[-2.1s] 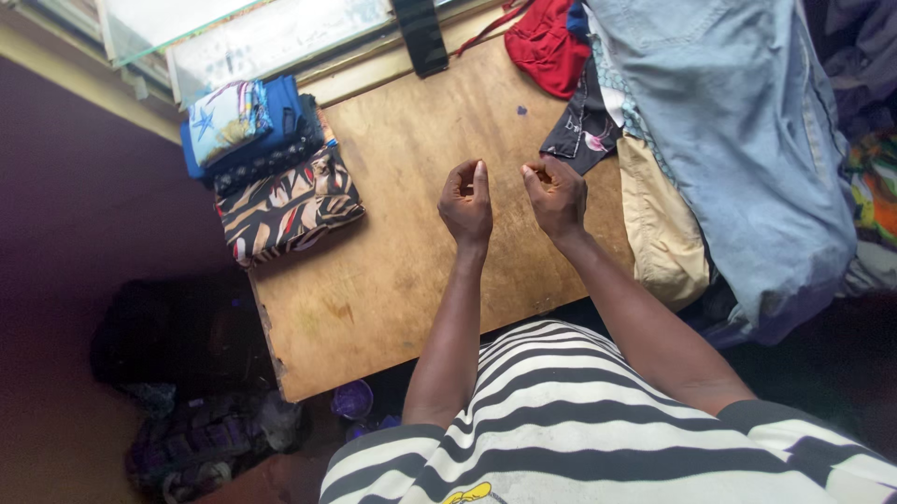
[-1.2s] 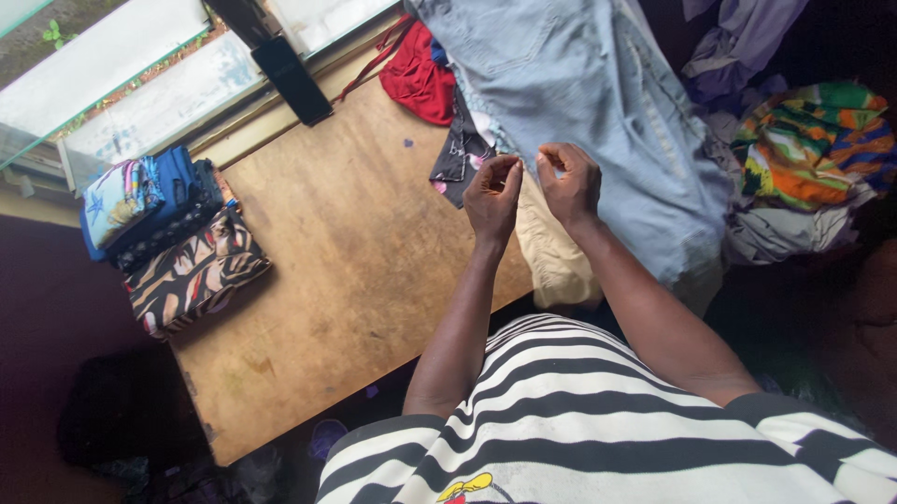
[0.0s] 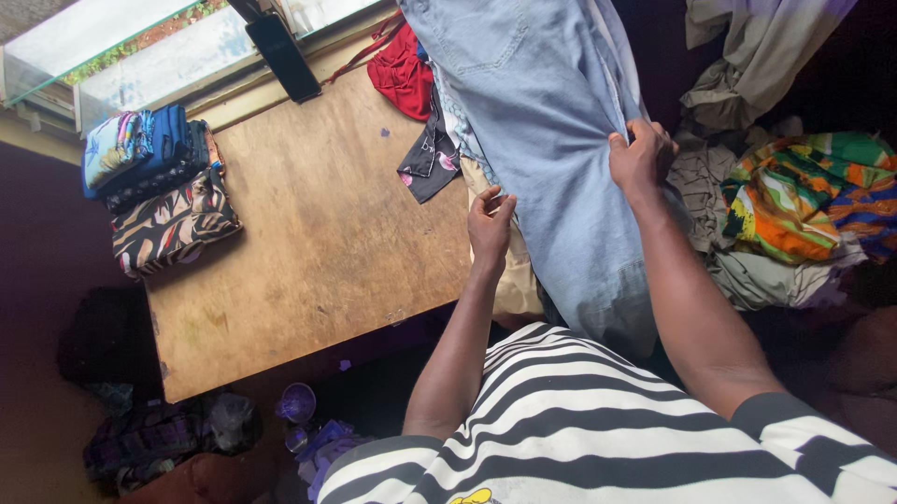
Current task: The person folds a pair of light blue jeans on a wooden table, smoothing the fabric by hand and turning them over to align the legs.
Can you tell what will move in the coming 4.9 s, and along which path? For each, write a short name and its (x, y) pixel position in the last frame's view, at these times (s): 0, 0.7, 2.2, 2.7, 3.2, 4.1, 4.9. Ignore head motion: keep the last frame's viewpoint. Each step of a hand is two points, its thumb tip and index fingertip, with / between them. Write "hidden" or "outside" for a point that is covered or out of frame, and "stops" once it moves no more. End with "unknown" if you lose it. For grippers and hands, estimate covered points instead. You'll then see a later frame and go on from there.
light blue jeans: (554, 147) (532, 155) (497, 206) (442, 213) (382, 191) (291, 176) (290, 179)
left hand: (513, 197)/(499, 188) (504, 192)/(501, 186) (478, 182)/(494, 198) (424, 179)/(442, 180) (378, 158)/(398, 158) (279, 155)/(284, 161) (300, 193)/(283, 172)
right hand: (613, 136)/(627, 130) (565, 168)/(588, 136) (520, 211)/(550, 185) (474, 224)/(505, 235) (405, 243)/(424, 241) (442, 170)/(475, 133) (335, 224)/(342, 229)

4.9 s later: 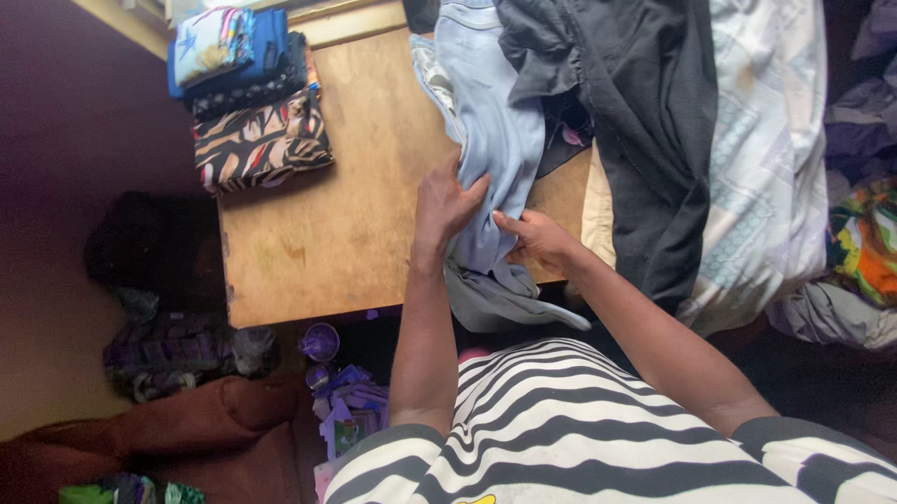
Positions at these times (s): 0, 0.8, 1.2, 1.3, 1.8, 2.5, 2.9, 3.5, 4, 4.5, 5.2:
light blue jeans: (491, 161) (378, 181) (365, 194) (374, 194) (409, 196) (410, 175) (401, 165) (412, 149) (424, 132) (389, 102) (388, 154)
left hand: (487, 177)/(466, 152) (348, 229)/(331, 201) (301, 193)/(285, 158) (324, 212)/(297, 171) (374, 235)/(351, 200) (412, 229)/(370, 194) (399, 224)/(344, 188) (398, 206)/(357, 181) (394, 193)/(357, 169) (370, 159)/(347, 136) (355, 187)/(354, 156)
right hand: (499, 214)/(491, 220) (414, 125)/(412, 108) (424, 148)/(430, 122) (434, 154)/(437, 133) (445, 199)/(461, 197) (467, 134)/(471, 119) (428, 136)/(434, 128) (467, 79)/(485, 23) (489, 47)/(514, 23) (429, 29)/(423, 3) (440, 155)/(423, 130)

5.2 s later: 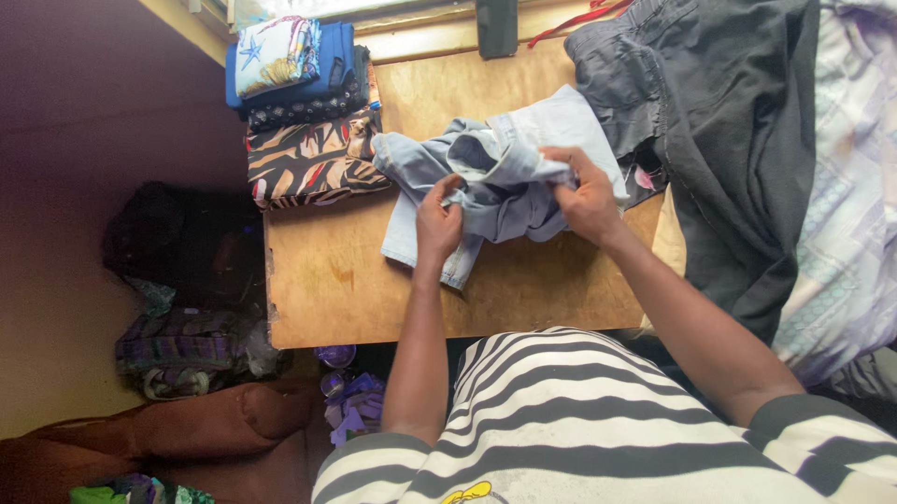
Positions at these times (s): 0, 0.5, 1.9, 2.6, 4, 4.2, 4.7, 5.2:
light blue jeans: (498, 175) (497, 181) (498, 187) (519, 192) (507, 192) (504, 192) (498, 200) (483, 186)
left hand: (454, 203)/(455, 173) (470, 200)/(462, 187) (462, 233)/(451, 233) (527, 202)/(506, 183) (532, 208)/(530, 191) (519, 193)/(519, 186) (487, 182)/(486, 178) (354, 151)/(363, 154)
right hand: (556, 182)/(545, 157) (503, 238)/(521, 206) (593, 157)/(580, 156) (631, 188)/(625, 182) (629, 176)/(649, 146) (566, 206)/(566, 198) (542, 212)/(558, 188) (615, 195)/(616, 186)

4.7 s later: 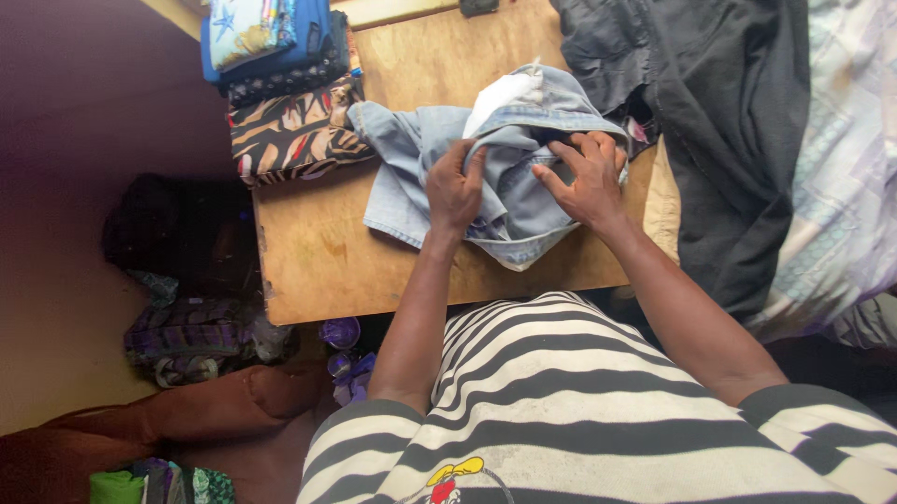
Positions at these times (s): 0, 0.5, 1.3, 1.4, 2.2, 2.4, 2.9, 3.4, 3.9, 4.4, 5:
light blue jeans: (493, 165) (477, 149) (476, 160) (472, 163) (461, 172) (459, 169) (462, 163) (462, 168) stops
left hand: (481, 145)/(479, 141) (340, 121)/(350, 124) (466, 172)/(467, 159) (476, 184)/(474, 177) (485, 227)/(475, 211) (473, 212)/(469, 207) (391, 139)/(390, 137) (414, 155)/(407, 145) (491, 211)/(481, 167) (451, 186)/(456, 165) (421, 183)/(402, 161)
right hand: (540, 175)/(555, 150) (614, 148)/(615, 139) (516, 249)/(490, 235) (511, 262)/(494, 247) (508, 222)/(523, 201) (508, 221)/(521, 206) (529, 142)/(534, 143) (544, 186)/(539, 177) (516, 239)/(514, 171) (499, 214)/(508, 186) (505, 181)/(505, 176)

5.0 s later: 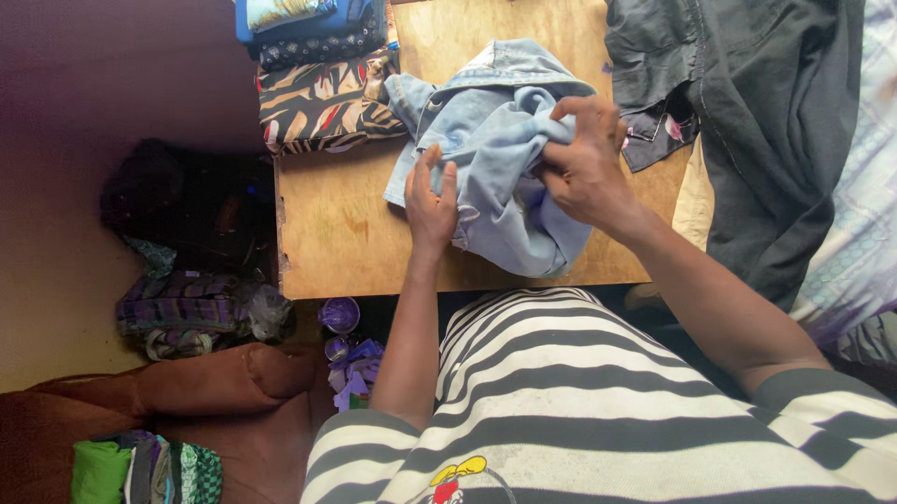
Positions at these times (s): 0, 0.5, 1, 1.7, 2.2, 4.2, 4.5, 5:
light blue jeans: (493, 157) (534, 141) (512, 159) (498, 148) (487, 147) (558, 126) (529, 152) (508, 152)
left hand: (454, 167)/(436, 144) (422, 140)/(420, 129) (503, 136)/(491, 123) (492, 149)/(501, 150) (480, 150)/(491, 162) (416, 123)/(407, 127) (472, 125)/(464, 112) (571, 171)/(542, 184)
right hand: (541, 171)/(541, 166) (687, 50)/(675, 62) (607, 104)/(596, 100) (578, 181)/(578, 164) (588, 173)/(578, 161) outside (645, 87)/(642, 88) (584, 189)/(587, 180)

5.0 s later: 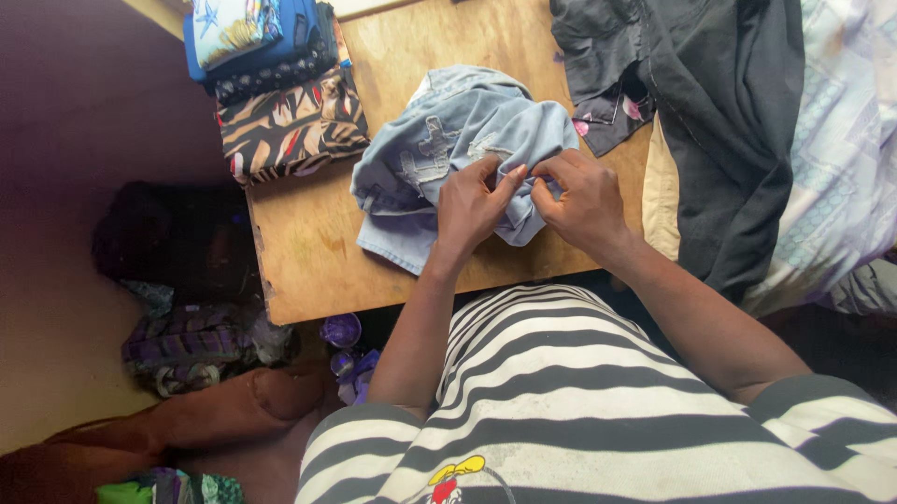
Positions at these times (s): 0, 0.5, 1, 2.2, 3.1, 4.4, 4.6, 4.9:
light blue jeans: (460, 157) (470, 157) (465, 156) (454, 139) (501, 103) (470, 117) (468, 118) (464, 123)
left hand: (522, 167)/(498, 183) (491, 177)/(488, 189) (511, 205)/(509, 210) (461, 170)/(438, 129) (405, 146)/(399, 150) (501, 46)/(497, 48) (540, 56)/(535, 54) (553, 81)/(550, 79)
right hand: (537, 182)/(539, 173) (623, 191)/(624, 181) (569, 224)/(573, 170) (544, 153)/(540, 147) outside (619, 141)/(618, 134) (607, 129)/(601, 119) (595, 122)/(605, 61)

